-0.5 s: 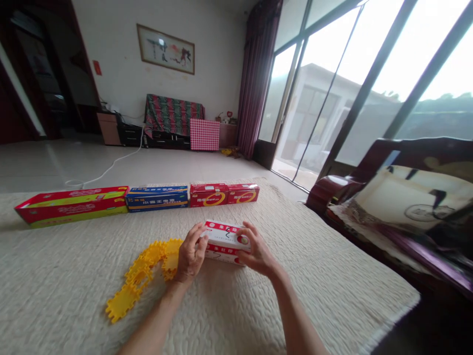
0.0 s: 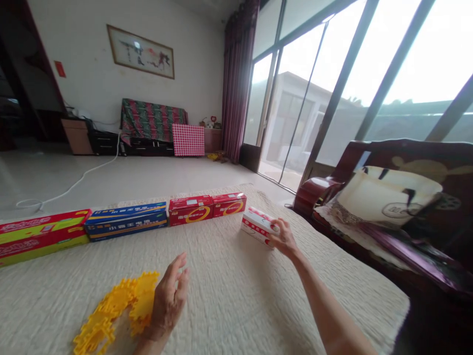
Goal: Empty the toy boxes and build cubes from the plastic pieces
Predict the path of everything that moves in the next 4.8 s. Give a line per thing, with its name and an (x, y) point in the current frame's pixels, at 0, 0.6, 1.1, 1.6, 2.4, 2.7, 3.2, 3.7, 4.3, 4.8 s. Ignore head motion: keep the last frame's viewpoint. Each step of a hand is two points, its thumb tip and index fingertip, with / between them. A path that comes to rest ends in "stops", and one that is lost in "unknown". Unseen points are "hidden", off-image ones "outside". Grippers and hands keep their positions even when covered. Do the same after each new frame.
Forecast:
white box with red stripes: (259, 226) (274, 219) (282, 223) stops
red box with yellow swirl: (229, 205) (229, 205) (230, 202) (232, 203) (207, 243) (194, 246) stops
yellow plastic pieces: (118, 308) (118, 308) (118, 308) (118, 308) (118, 308) (118, 308) (106, 327) (113, 304) (100, 304) (91, 279)
left hand: (185, 270)/(185, 256) (198, 255)/(202, 245) (225, 208)/(229, 205) (229, 206)/(231, 209) (200, 249)/(205, 249) (177, 278)/(169, 249) (171, 282)/(167, 268) (159, 273)/(162, 267) (160, 291)/(159, 280) (141, 279)/(145, 267)
right hand: (271, 236)/(270, 225) (277, 219)/(274, 209) (240, 206)/(235, 201) (241, 204)/(239, 207) (219, 244)/(216, 249) (208, 251)/(203, 247) stops

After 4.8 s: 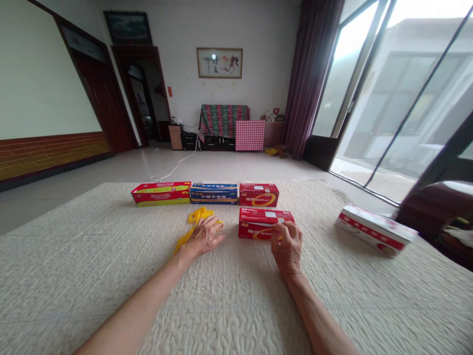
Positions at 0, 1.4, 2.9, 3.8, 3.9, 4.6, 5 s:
red box with yellow swirl: (265, 224) (246, 227) (244, 232) (248, 234) (248, 234) (250, 239) (251, 240)
left hand: (222, 236)/(224, 229) (225, 226)/(231, 211) (223, 224)/(224, 205) (228, 228)/(228, 204) (228, 228)/(229, 204) (224, 219)/(227, 213) (227, 224)/(226, 215)
right hand: (276, 231)/(274, 227) (268, 232)/(270, 214) (268, 226)/(268, 215) (274, 221)/(271, 222) (275, 220)/(271, 221) (270, 223)/(270, 224) (273, 238)/(271, 235)

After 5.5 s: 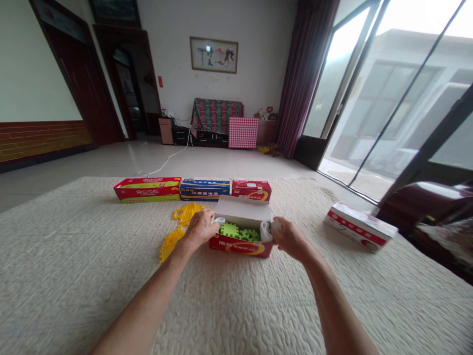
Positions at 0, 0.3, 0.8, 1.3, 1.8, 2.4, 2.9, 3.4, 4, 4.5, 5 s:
red box with yellow swirl: (242, 235) (237, 231) (241, 235) (235, 230) (219, 208) (211, 203) (217, 201) (237, 212) (237, 217) (236, 215) (213, 200)
green plastic pieces: (239, 232) (239, 232) (242, 233) (234, 230) (215, 212) (210, 226) (200, 252) stops
green square plastic piece: hidden hidden hidden hidden hidden hidden (204, 205) (221, 220) (220, 226) (221, 225) (219, 219)
left hand: (213, 223)/(214, 225) (212, 220)/(215, 205) (220, 225)/(223, 211) (208, 220)/(212, 208) (192, 207)/(195, 192) (182, 210)/(180, 192) (187, 205)/(187, 188) (207, 210)/(208, 213) (209, 214)/(210, 219) (208, 213)/(210, 218) (186, 203)/(189, 207)
right hand: (273, 232)/(267, 228) (264, 222)/(263, 225) (269, 231)/(271, 224) (265, 230)/(261, 222) (242, 215)/(243, 207) (236, 217)/(238, 205) (240, 210)/(244, 201) (262, 215)/(261, 212) (238, 218)/(235, 222) (223, 229)/(230, 232) (222, 217)/(226, 220)

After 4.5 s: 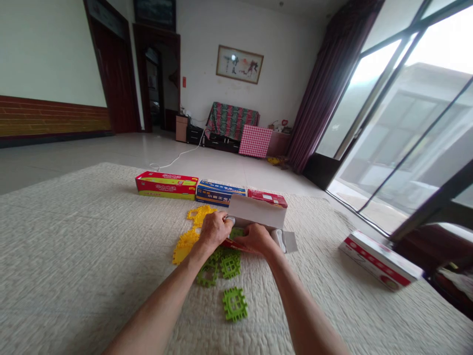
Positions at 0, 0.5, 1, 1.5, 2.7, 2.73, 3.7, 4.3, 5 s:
red box with yellow swirl: (255, 227) (233, 208) (249, 220) (284, 259) (283, 266) (283, 266) (284, 264) (282, 265) (279, 262)
left hand: (226, 219)/(227, 225) (207, 206)/(208, 210) (222, 212)/(219, 220) (255, 239)/(255, 242) (251, 241)/(252, 227) (251, 241)/(252, 228) (259, 235)/(258, 233) (257, 238)/(259, 235) (256, 242)/(263, 236)
right hand: (239, 239)/(247, 243) (245, 227)/(247, 231) (277, 239)/(274, 237) (319, 262)/(318, 249) (318, 269)/(312, 250) (318, 269)/(312, 251) (310, 264)/(309, 258) (309, 268)/(308, 262) (298, 279)/(298, 265)

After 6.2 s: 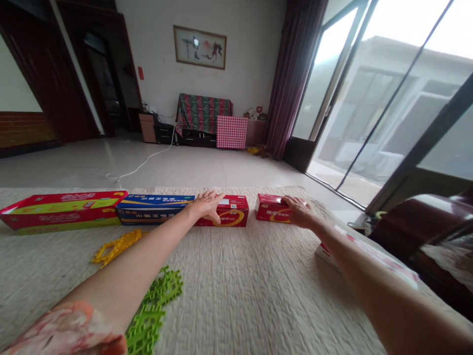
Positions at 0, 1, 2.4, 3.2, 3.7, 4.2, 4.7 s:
red box with yellow swirl: (223, 211) (210, 328) (192, 275) (189, 274) (200, 267) stops
yellow plastic pieces: (117, 248) (117, 248) (117, 248) (117, 248) (117, 248) (117, 248) (40, 266)
green plastic pieces: (155, 305) (155, 305) (66, 313) (83, 296) (68, 280) (58, 285) (18, 302)
green square plastic piece: outside outside outside (71, 331) hidden hidden hidden
left hand: (218, 222)/(225, 195) (209, 351)/(209, 279) (150, 343)/(158, 299) (69, 315)/(84, 304) (153, 260)/(170, 240) (151, 261)/(157, 251) (79, 280)/(100, 256)

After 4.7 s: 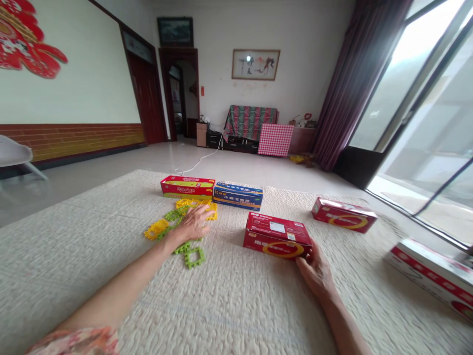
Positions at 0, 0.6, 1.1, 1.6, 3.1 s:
left hand: (207, 226)/(214, 216) (217, 239)/(223, 231) (247, 245)/(247, 229) (245, 243)/(248, 229) (241, 248)/(245, 227)

